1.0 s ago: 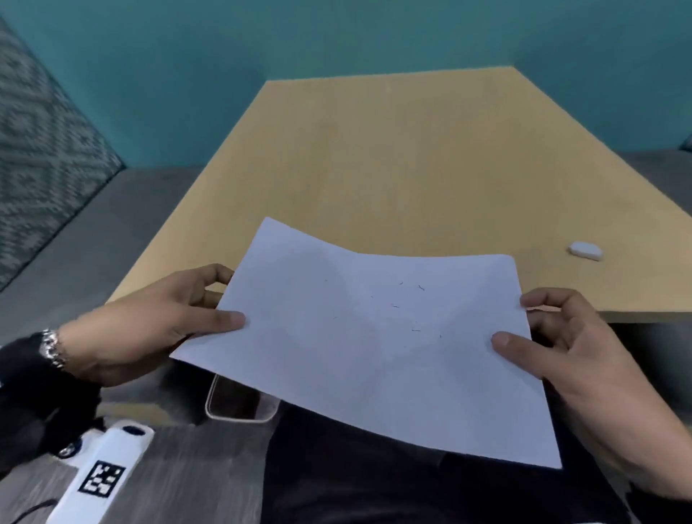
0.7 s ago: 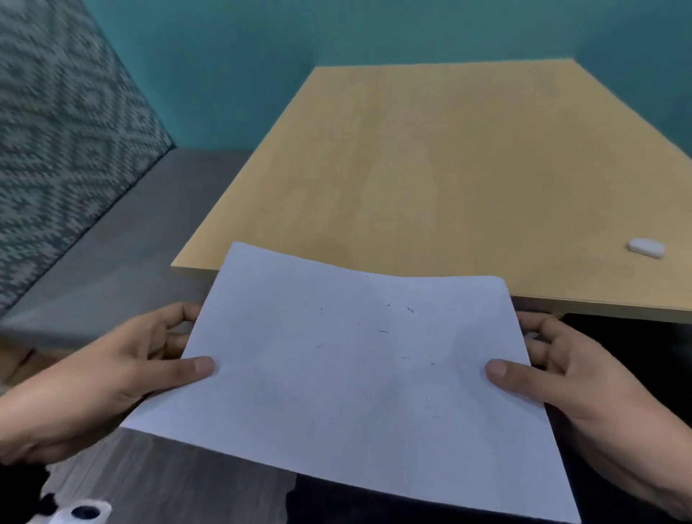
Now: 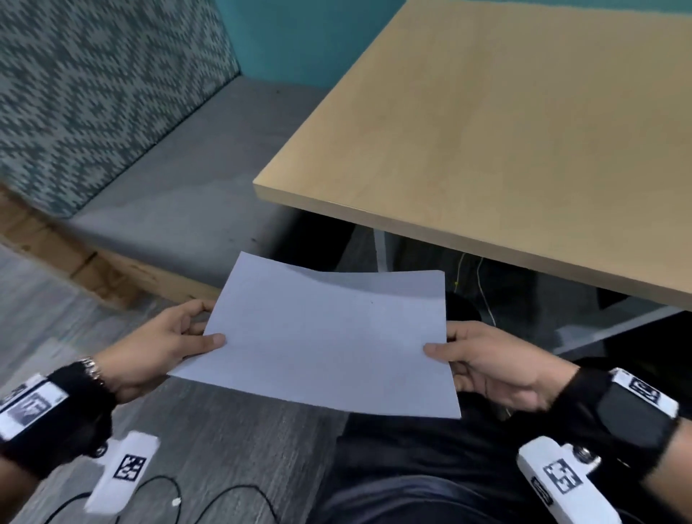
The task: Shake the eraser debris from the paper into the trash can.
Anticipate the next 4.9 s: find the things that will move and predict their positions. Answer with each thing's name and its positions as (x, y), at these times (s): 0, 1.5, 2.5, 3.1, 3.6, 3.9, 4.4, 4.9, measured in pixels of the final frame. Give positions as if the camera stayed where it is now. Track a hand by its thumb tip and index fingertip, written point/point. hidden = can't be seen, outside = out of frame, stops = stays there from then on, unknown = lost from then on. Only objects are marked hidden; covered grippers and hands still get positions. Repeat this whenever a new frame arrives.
white sheet of paper: (330, 337) (346, 276) (348, 280) (355, 286) (332, 286) (355, 288) (365, 285) (356, 294)
left hand: (230, 341)/(234, 320) (382, 333)/(386, 269) (325, 313)/(312, 302) (331, 306)/(319, 296) (366, 272)/(360, 252) (311, 306)/(301, 294) (327, 301)/(325, 315) (308, 304)/(308, 304)
right hand: (425, 349)/(407, 343) (388, 277)/(377, 285) (386, 274)/(369, 273) (389, 274)/(374, 273) (382, 268)/(367, 269) (396, 269)/(383, 269) (395, 262)/(383, 261) (391, 277)/(385, 275)

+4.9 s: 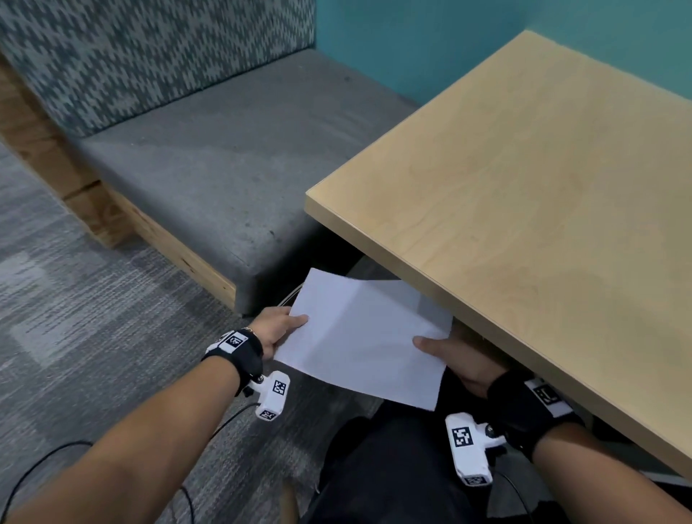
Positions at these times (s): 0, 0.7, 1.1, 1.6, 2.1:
white sheet of paper: (365, 335) (345, 313) (309, 353) (232, 423) (633, 352)
left hand: (307, 324)/(308, 324) (317, 324)/(318, 322) (269, 344)/(275, 321) (100, 463)/(173, 371) (517, 303)/(540, 148)
right hand: (414, 336)/(407, 330) (398, 335)/(387, 326) (390, 301)/(377, 315) (330, 351)/(334, 362) outside

